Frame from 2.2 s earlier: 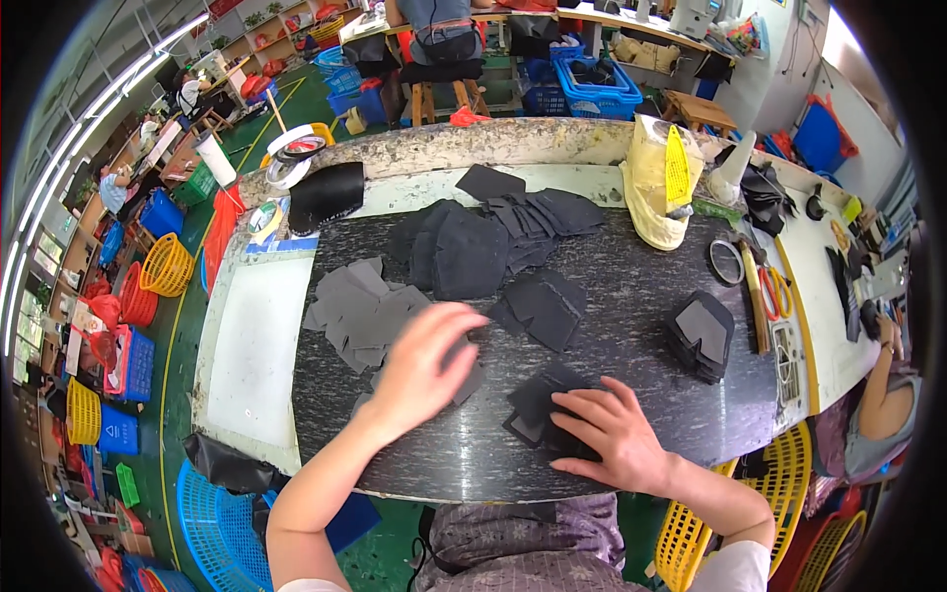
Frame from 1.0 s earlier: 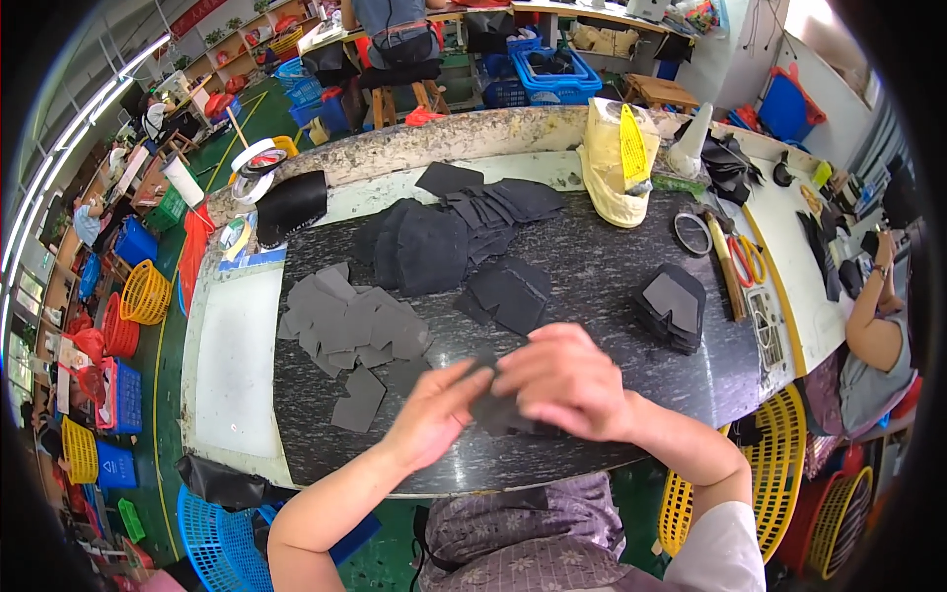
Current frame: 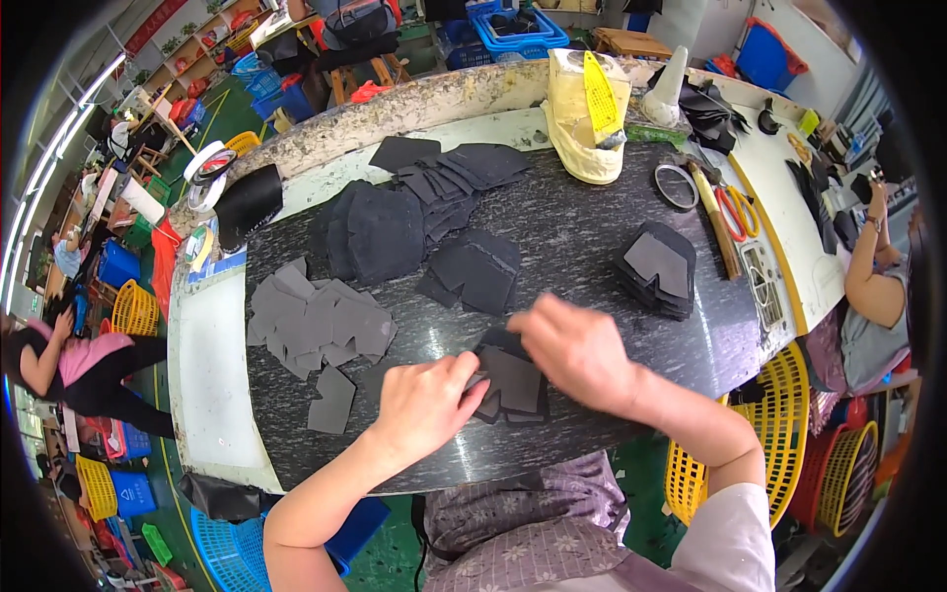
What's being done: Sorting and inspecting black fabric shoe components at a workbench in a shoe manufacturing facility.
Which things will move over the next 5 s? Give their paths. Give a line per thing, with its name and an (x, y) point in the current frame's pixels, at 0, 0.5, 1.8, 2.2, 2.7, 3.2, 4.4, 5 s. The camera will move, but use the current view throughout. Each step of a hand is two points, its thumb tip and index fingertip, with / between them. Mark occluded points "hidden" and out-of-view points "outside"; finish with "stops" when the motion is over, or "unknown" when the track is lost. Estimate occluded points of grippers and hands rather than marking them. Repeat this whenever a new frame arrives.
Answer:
grey notched fabric piece: (476, 380) (476, 312) (512, 378) (518, 377) (511, 368) (528, 387) (507, 382) hidden
black fabric shoe piece: (478, 268) (507, 218) (511, 349) (511, 349) (511, 349) (511, 349) (511, 349) hidden
black fabric shoe piece: hidden (477, 269) (477, 269) (477, 269) (477, 269) (477, 269) (574, 245) (508, 378)
grey notched fabric piece: (384, 385) (384, 385) (384, 385) (384, 385) (384, 385) (384, 385) (384, 385) (474, 433)
left hand: (477, 389)/(465, 373) (487, 312)/(492, 292) (492, 369)/(493, 354) (494, 368)/(498, 357) (488, 370)/(502, 354) (495, 394)/(512, 370) (454, 341)/(458, 319) (480, 479)/(483, 459)
right hand: (527, 341)/(520, 326) (546, 221)/(534, 220) (531, 385)/(518, 373) (534, 380)/(524, 370) (527, 424)/(514, 400) (556, 447)/(542, 443) (571, 326)/(569, 294) (497, 467)/(473, 434)

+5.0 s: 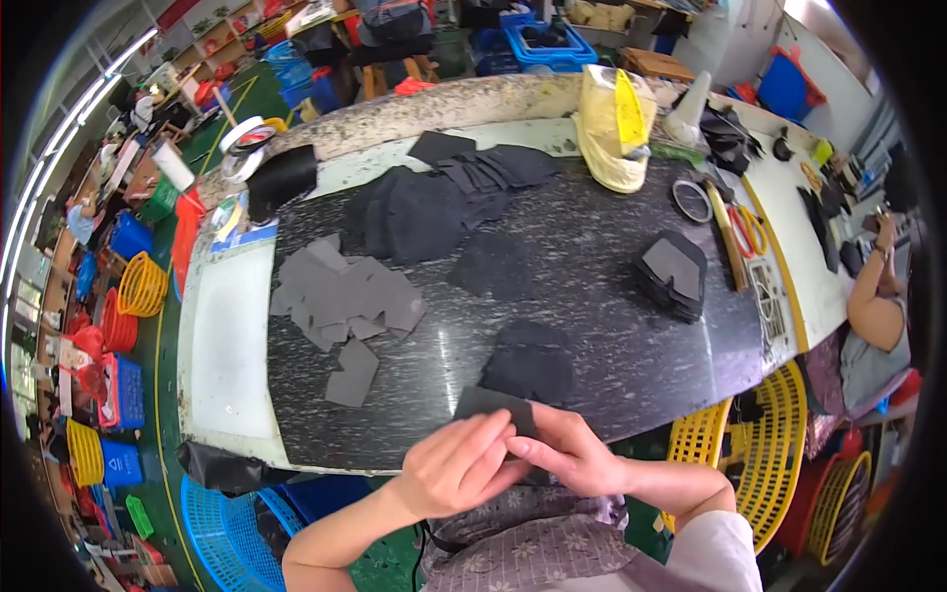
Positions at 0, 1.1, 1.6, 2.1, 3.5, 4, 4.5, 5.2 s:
stack of black and grey fabric pieces: (672, 275) (672, 275) (672, 275) (672, 275) (672, 275) (672, 275) (673, 286) (257, 585)
small stack of paired fabric pieces: (528, 367) (528, 367) (528, 367) (528, 367) (528, 371) (550, 388) hidden hidden
grey notched fabric piece: (494, 410) (534, 370) hidden hidden hidden hidden hidden hidden
black fabric shoe piece: (496, 266) (488, 259) (531, 349) (531, 349) (531, 349) hidden hidden hidden
grey notched fabric piece: (352, 374) (374, 398) (504, 473) (528, 470) (524, 374) hidden hidden hidden
pile of black fabric pieces: (410, 215) (410, 215) (410, 215) (410, 215) (410, 215) (410, 215) (410, 215) (426, 201)
left hand: (495, 458)/(502, 435) (394, 471)/(383, 420) (501, 458)/(510, 427) (503, 458)/(517, 433) (509, 365)/(515, 329) (546, 404)/(547, 357) (672, 319)/(673, 256) (271, 582)/(230, 580)
right hand: (514, 445)/(491, 412) (536, 286)/(514, 264) (513, 492)/(502, 436) (548, 459)/(533, 439) (542, 365)/(543, 350) (550, 410)/(565, 369) (660, 333)/(678, 254) (405, 182)/(415, 143)

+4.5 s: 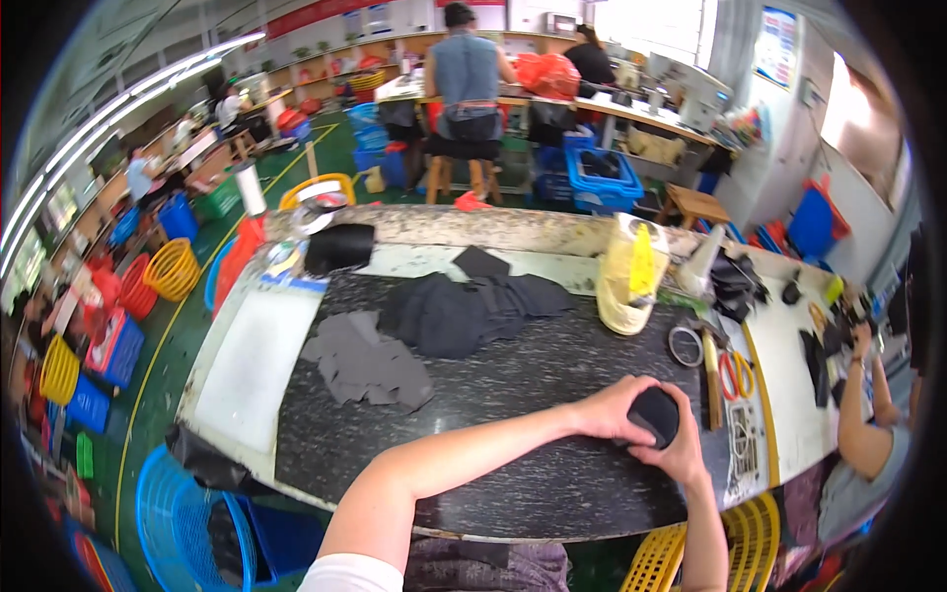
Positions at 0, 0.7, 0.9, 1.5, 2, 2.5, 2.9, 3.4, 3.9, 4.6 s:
stack of black and grey fabric pieces: (653, 416) (191, 574) (220, 585) hidden hidden hidden hidden hidden hidden hidden
pile of black fabric pieces: (440, 315) (456, 305) (459, 304) (462, 291) (462, 373) (473, 364) stops
black fabric shoe piece: hidden hidden hidden hidden hidden (494, 349) (516, 433) (486, 479) stops
left hand: (645, 444)/(657, 390) (203, 577)/(163, 557) outside/(194, 569) (185, 560)/(168, 569) (420, 468)/(426, 429) (483, 446)/(501, 416) (476, 426)/(492, 384) (354, 401)/(357, 390) (344, 389)/(340, 384) (340, 399)/(341, 394)
right hand: (632, 455)/(661, 389) (443, 283)/(460, 251) (448, 288)/(456, 248) (448, 247)/(454, 247) (479, 355)/(480, 331) (507, 376)/(503, 363) (534, 463)/(534, 456) (389, 437)/(394, 428) (383, 409)/(377, 380) (366, 436)/(371, 397)

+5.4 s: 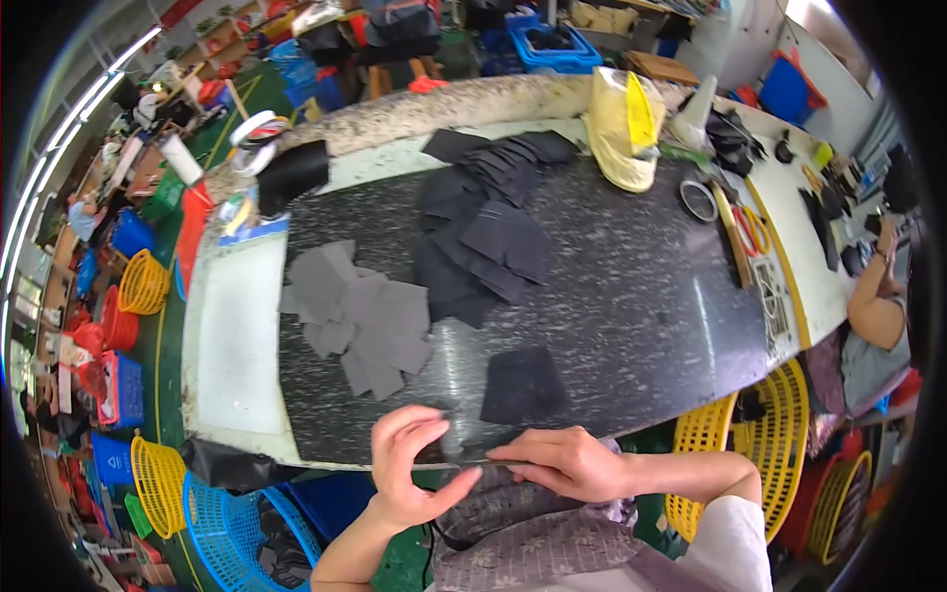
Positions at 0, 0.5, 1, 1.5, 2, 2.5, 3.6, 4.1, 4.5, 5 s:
grey notched fabric piece: (471, 441) (522, 401) (525, 396) (525, 396) hidden hidden hidden hidden hidden hidden
black fabric shoe piece: (506, 238) (506, 238) (496, 232) (543, 335) (526, 356) (526, 356) (526, 356) (526, 356) (526, 356) hidden
grey notched fabric piece: hidden hidden hidden hidden (392, 330) (399, 363) (537, 387) (518, 387) (530, 389) hidden
black fabric shoe piece: hidden hidden hidden hidden hidden hidden (513, 241) (513, 241) (496, 233) (526, 366)
left hand: (475, 463)/(452, 430) (509, 398)/(511, 356) (515, 330)/(519, 273) (494, 344)/(502, 292) (388, 367)/(369, 334) (300, 309)/(298, 304) (504, 407)/(503, 358) (498, 400)/(508, 379) (509, 337)/(527, 281) (499, 343)/(524, 290)
right hand: (514, 474)/(493, 452) (537, 397)/(530, 368) (514, 261)/(508, 239) (570, 373)/(566, 356) (430, 377)/(411, 364) (434, 372)/(422, 361) (552, 392)/(546, 355) (538, 391)/(535, 382) (513, 263)/(508, 245) (563, 377)/(552, 365)

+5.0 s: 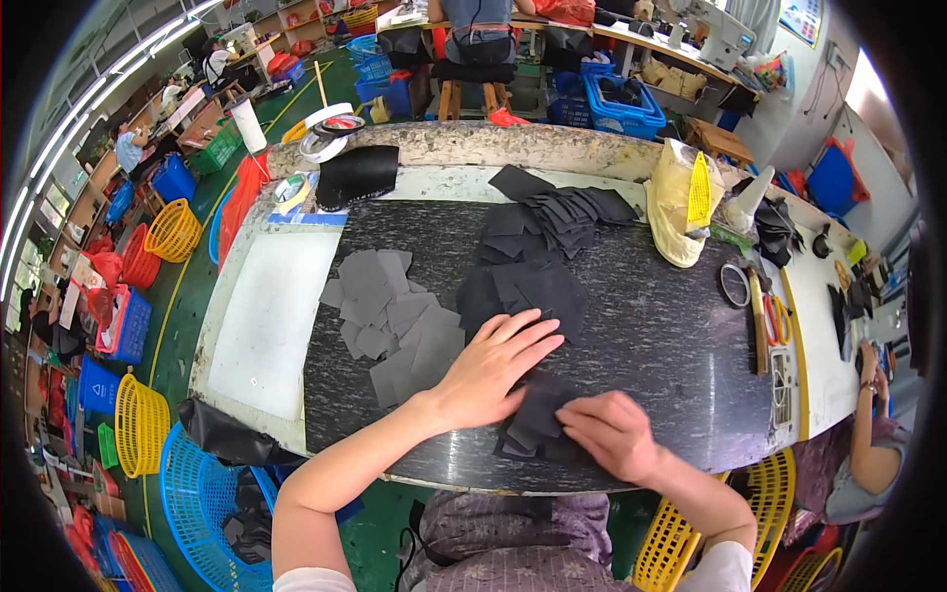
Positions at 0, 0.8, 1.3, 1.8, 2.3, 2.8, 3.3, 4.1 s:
black fabric shoe piece: hidden (603, 333) (551, 399) (551, 399) (551, 399) (551, 399) (551, 399) hidden
grey notched fabric piece: hidden hidden (404, 364) (544, 388) (556, 437) (550, 427) (550, 427) hidden
black fabric shoe piece: hidden hidden hidden hidden (550, 314) (555, 292) (595, 359) (543, 441)
left hand: (524, 382)/(560, 338) (527, 380)/(546, 358) (408, 387)/(394, 338) (458, 404)/(461, 359) (533, 440)/(550, 405) (524, 374)/(535, 318) (514, 354)/(534, 299) (420, 405)/(408, 379)
right hand: (579, 427)/(573, 414) (632, 355)/(632, 350) (423, 370)/(409, 346) (570, 403)/(564, 393) (572, 430)/(578, 399) (545, 348)/(540, 315) (625, 349)/(622, 334) (435, 389)/(428, 370)

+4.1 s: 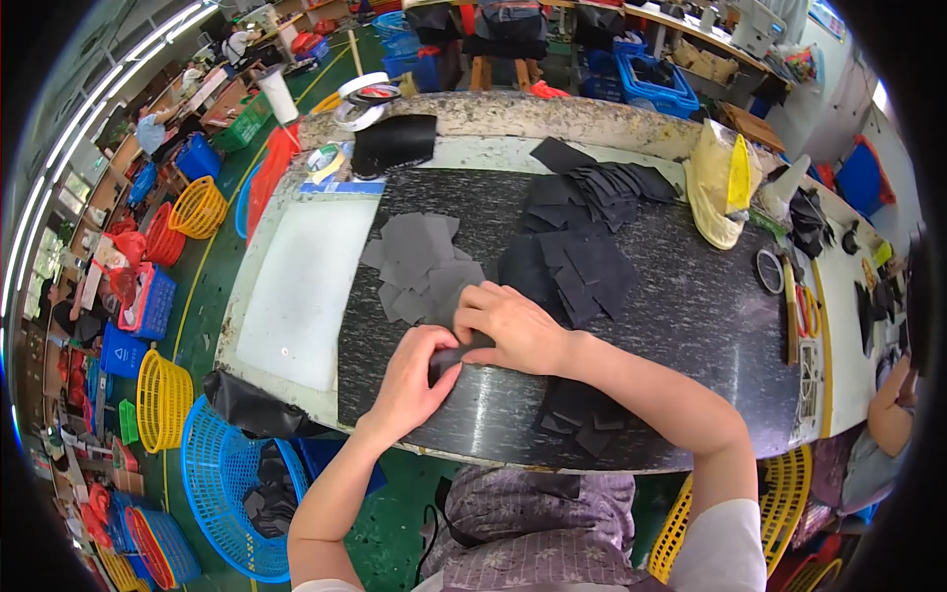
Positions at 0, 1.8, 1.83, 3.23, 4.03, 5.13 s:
grey notched fabric piece: (456, 352) (454, 329) (452, 331) hidden hidden hidden
small stack of paired fabric pieces: hidden hidden hidden (556, 425) (274, 502) hidden
left hand: (457, 374)/(447, 346) (437, 359)/(419, 331) (437, 359)/(420, 336) (554, 444)/(558, 386) (292, 531)/(275, 515) (458, 341)/(440, 275)
right hand: (474, 358)/(468, 338) (522, 361)/(506, 336) (510, 351)/(490, 326) (564, 457)/(573, 408) (629, 240)/(620, 227) (482, 306)/(468, 275)

